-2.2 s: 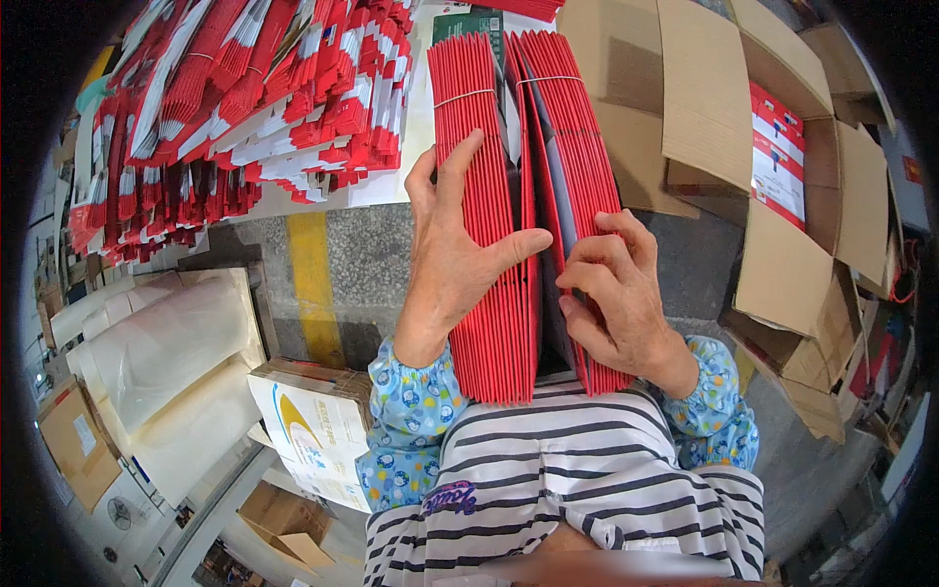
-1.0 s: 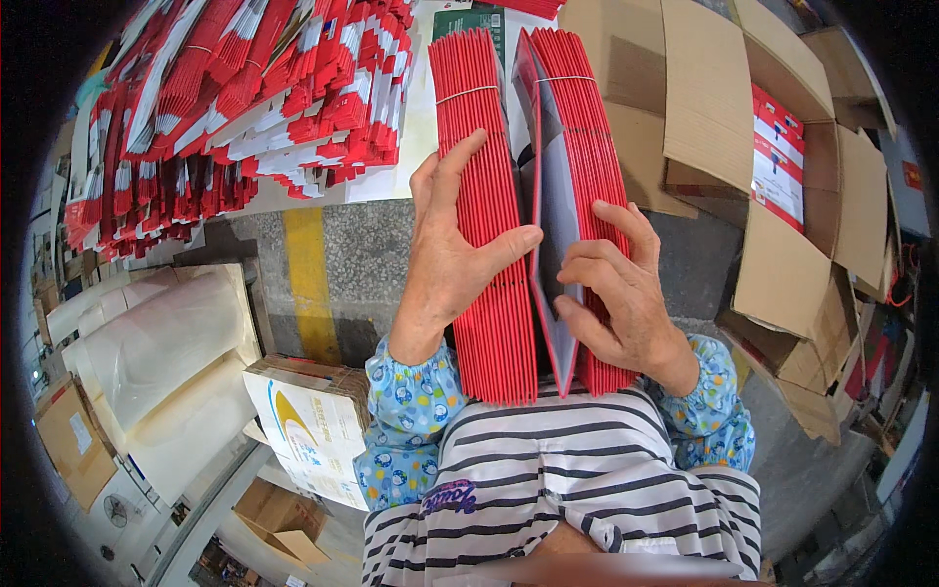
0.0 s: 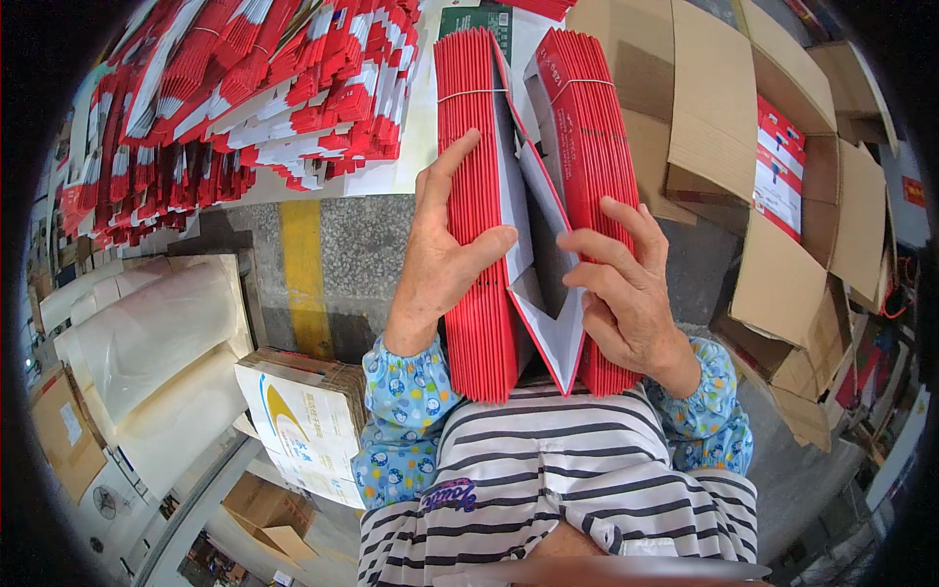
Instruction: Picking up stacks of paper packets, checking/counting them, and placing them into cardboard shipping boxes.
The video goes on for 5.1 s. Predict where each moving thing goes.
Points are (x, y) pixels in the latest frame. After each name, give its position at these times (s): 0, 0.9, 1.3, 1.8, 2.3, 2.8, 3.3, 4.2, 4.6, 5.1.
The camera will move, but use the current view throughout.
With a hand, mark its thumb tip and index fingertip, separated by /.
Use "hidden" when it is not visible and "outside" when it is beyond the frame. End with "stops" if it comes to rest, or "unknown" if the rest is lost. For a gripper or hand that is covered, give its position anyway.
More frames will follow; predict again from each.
banded bundle of red-and-white flat cartons: (484, 217) (493, 215) (495, 214) (501, 214) (504, 214) (508, 214) (506, 213) (513, 209) stops
banded bundle of red-and-white flat cartons: (597, 198) (590, 195) (592, 195) (598, 195) (597, 194) (600, 193) (598, 190) (606, 185) stops
left hand: (511, 235)/(472, 137) (544, 241)/(496, 133) (538, 236)/(492, 134) (539, 233)/(499, 136) (527, 224)/(496, 140) (533, 224)/(505, 143) (517, 223)/(470, 135) (518, 212)/(475, 138) (528, 203)/(494, 134) (512, 204)/(481, 141)
right hand: (594, 302)/(578, 283) (552, 309)/(568, 287) (561, 306)/(571, 288) (541, 309)/(551, 277) (556, 306)/(554, 271) (531, 312)/(549, 269) (572, 296)/(556, 273) (565, 283)/(545, 260) (518, 294)/(540, 246) (568, 282)/(543, 260)

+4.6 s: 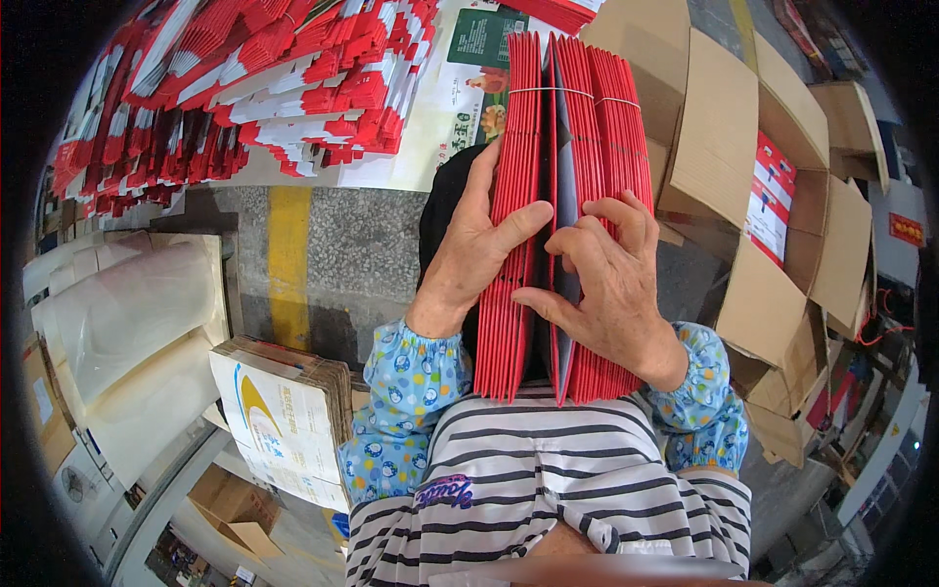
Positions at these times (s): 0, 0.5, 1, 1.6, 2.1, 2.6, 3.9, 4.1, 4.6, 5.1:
banded bundle of red-and-white flat cartons: (540, 213) (533, 213) (544, 215) (542, 213) (544, 213) (543, 213) (547, 210) (548, 209) (561, 215) (552, 220)
banded bundle of red-and-white flat cartons: (627, 198) (629, 197) (628, 194) (633, 195) (631, 193) (633, 193) (634, 190) (636, 193) (637, 197) (624, 217)
left hand: (548, 209)/(516, 139) (532, 209)/(501, 144) (548, 200)/(522, 139) (542, 198)/(521, 141) (537, 189)/(523, 144) (531, 195)/(514, 143) (521, 187)/(516, 149) (517, 186)/(512, 148) (530, 181)/(533, 149) (526, 185)/(500, 125)
right hand: (527, 298)/(556, 253) (577, 289)/(559, 266) (529, 292)/(550, 250) (541, 283)/(558, 250) (541, 285)/(554, 246) (552, 268)/(559, 251) (535, 280)/(557, 266) (542, 271)/(571, 263) (524, 304)/(507, 255) (557, 251)/(580, 214)

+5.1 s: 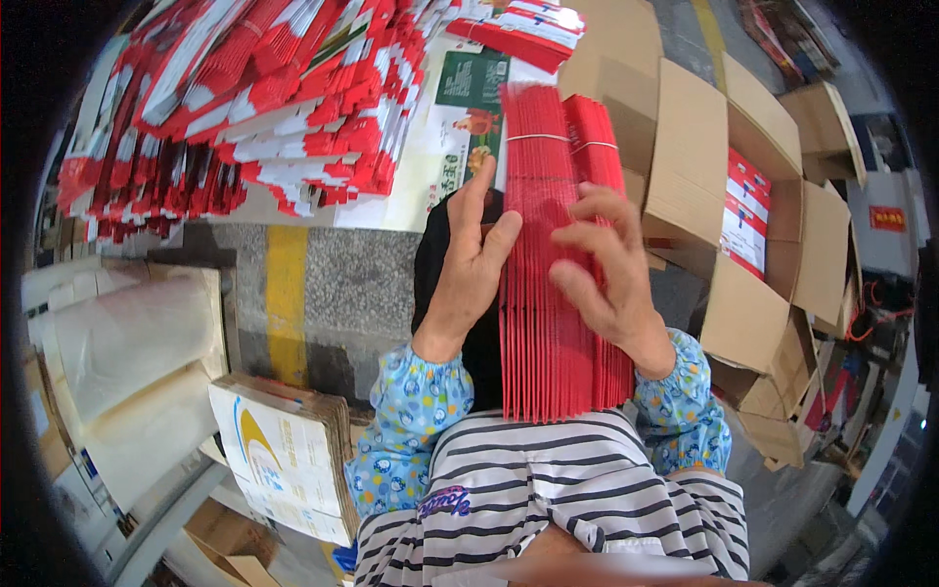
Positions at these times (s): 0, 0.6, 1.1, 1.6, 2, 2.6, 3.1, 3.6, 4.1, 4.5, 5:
banded bundle of red-and-white flat cartons: (540, 249) (477, 265) (427, 252) (382, 271) (442, 332) (469, 354) (470, 353) (500, 316) (535, 274) (511, 274) (508, 267)
banded bundle of red-and-white flat cartons: (602, 242) (587, 257) (731, 128) (534, 248) (538, 268) (502, 232) (502, 223) (565, 170) hidden hidden hidden
left hand: (516, 221)/(492, 168) (471, 254)/(433, 185) (353, 246)/(339, 210) (358, 275)/(368, 249) (372, 268)/(399, 254) (405, 257)/(408, 245) (403, 231)/(409, 222) (394, 261)/(355, 192) (399, 274)/(398, 261) (409, 313)/(421, 297) (399, 278)/(395, 262)
right hand: (546, 275)/(564, 242) (588, 258)/(623, 217) (778, 176)/(801, 107) (685, 141)/(719, 152) (640, 218)/(664, 220) (618, 219)/(616, 193) (595, 185)/(589, 172) (674, 241)/(704, 155) (637, 309)/(661, 292) (618, 330)/(614, 325) (588, 243)/(587, 237)

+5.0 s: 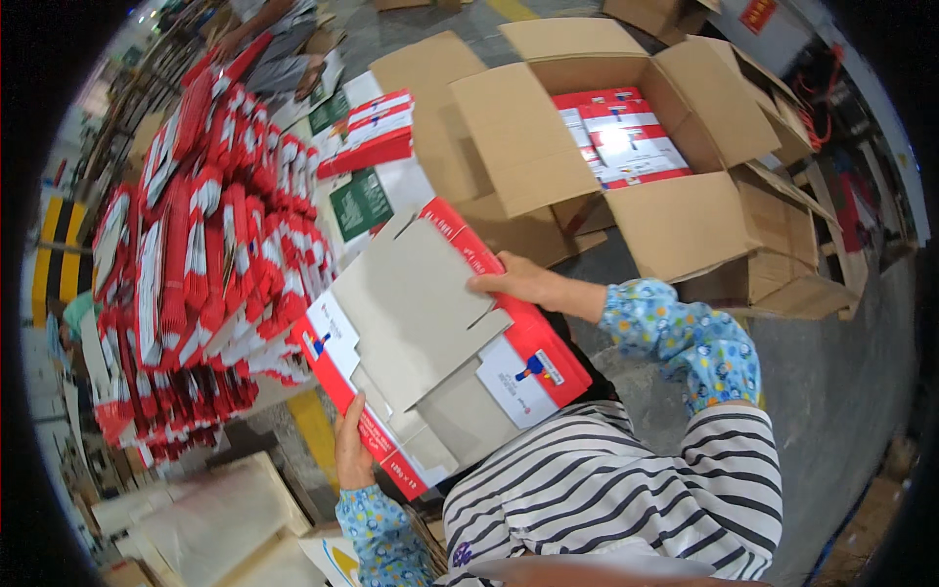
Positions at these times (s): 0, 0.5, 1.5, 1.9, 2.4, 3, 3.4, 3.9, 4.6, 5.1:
banded bundle of red-and-white flat cartons: (433, 345) (439, 332) (567, 135) (699, 26) (657, 74) (624, 117) (630, 114) (632, 118) (620, 106) (629, 149)
left hand: (362, 398)/(361, 387) (381, 396)/(362, 377) (367, 208)/(346, 185) outside (593, 111)/(566, 106) (567, 157)/(548, 162) (563, 147)/(546, 152) (565, 165)/(532, 155) (555, 144)/(514, 108) (591, 138)/(551, 105)
right hand: (468, 287)/(483, 277) (473, 287)/(482, 266) (598, 157)/(584, 134) (738, 71)/(733, 67) (679, 92)/(681, 92) (641, 128)/(652, 129) (659, 156)/(668, 145) (660, 160)/(670, 143) (640, 151)/(649, 136) (670, 163)/(676, 144)

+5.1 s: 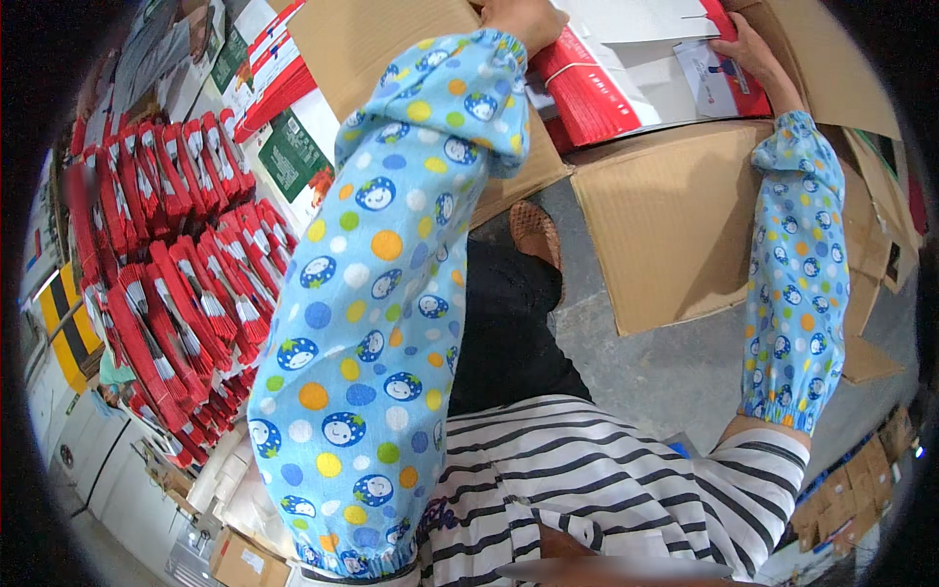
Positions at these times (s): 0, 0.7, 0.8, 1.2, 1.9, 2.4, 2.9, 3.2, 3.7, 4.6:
banded bundle of red-and-white flat cartons: (638, 59) (616, 22) (610, 14) (595, 1) (574, 47) stops
stack of red-and-white flat cartons: (147, 340) (147, 340) (147, 340) (147, 340) (147, 340) (160, 356) (162, 358) (153, 340) (146, 340) (146, 385)
left hand: (568, 17)/outside (559, 58)/(552, 45) (552, 59)/(548, 44) (550, 58)/(565, 15) (196, 428)/(199, 415) (179, 401)/(194, 383) (178, 382)/(184, 367) (173, 363)/(175, 353) (152, 377)/(152, 366) (206, 419)/(194, 392)
right hand: (713, 38)/(723, 13) (710, 58)/(683, 10) (703, 52)/(675, 9) (705, 38)/(684, 7) outside (149, 347)/(160, 337) (154, 352)/(159, 316) (151, 338)/(156, 308) (136, 332)/(136, 324) (119, 420)/(117, 404)

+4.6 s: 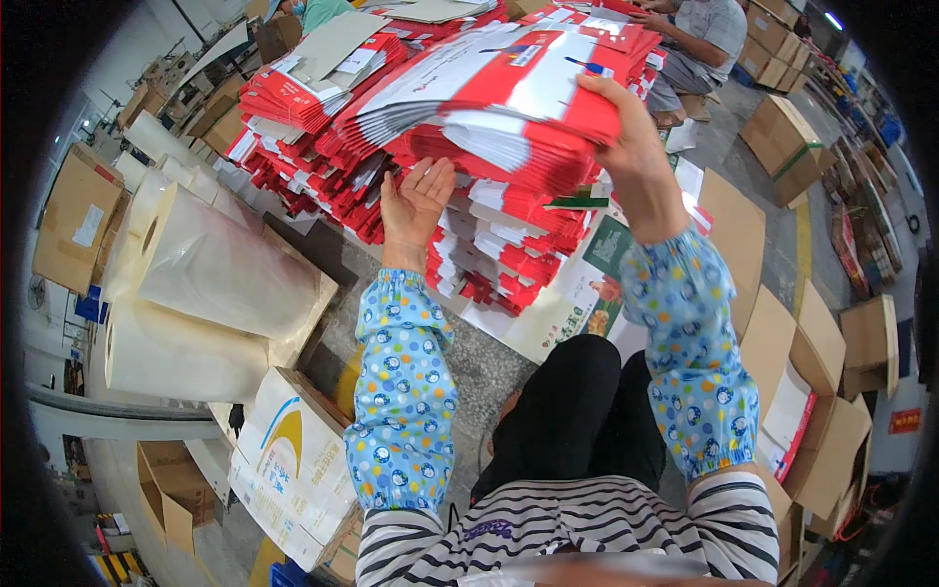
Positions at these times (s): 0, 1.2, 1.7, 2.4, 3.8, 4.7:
stack of red-and-white flat cartons: (491, 95) (621, 412) (633, 420) (618, 413) (589, 419) (593, 357)
left hand: (383, 171)/(427, 158) (555, 410)/(562, 370) (545, 411)/(548, 388) (560, 381)/(558, 374) (566, 359)/(569, 346) (578, 411)/(574, 338)
right hand: (581, 75)/(573, 73) (725, 402)/(700, 389) (734, 420)/(738, 397) (635, 476)/(596, 449) (672, 406)/(686, 399) (721, 336)/(724, 325)

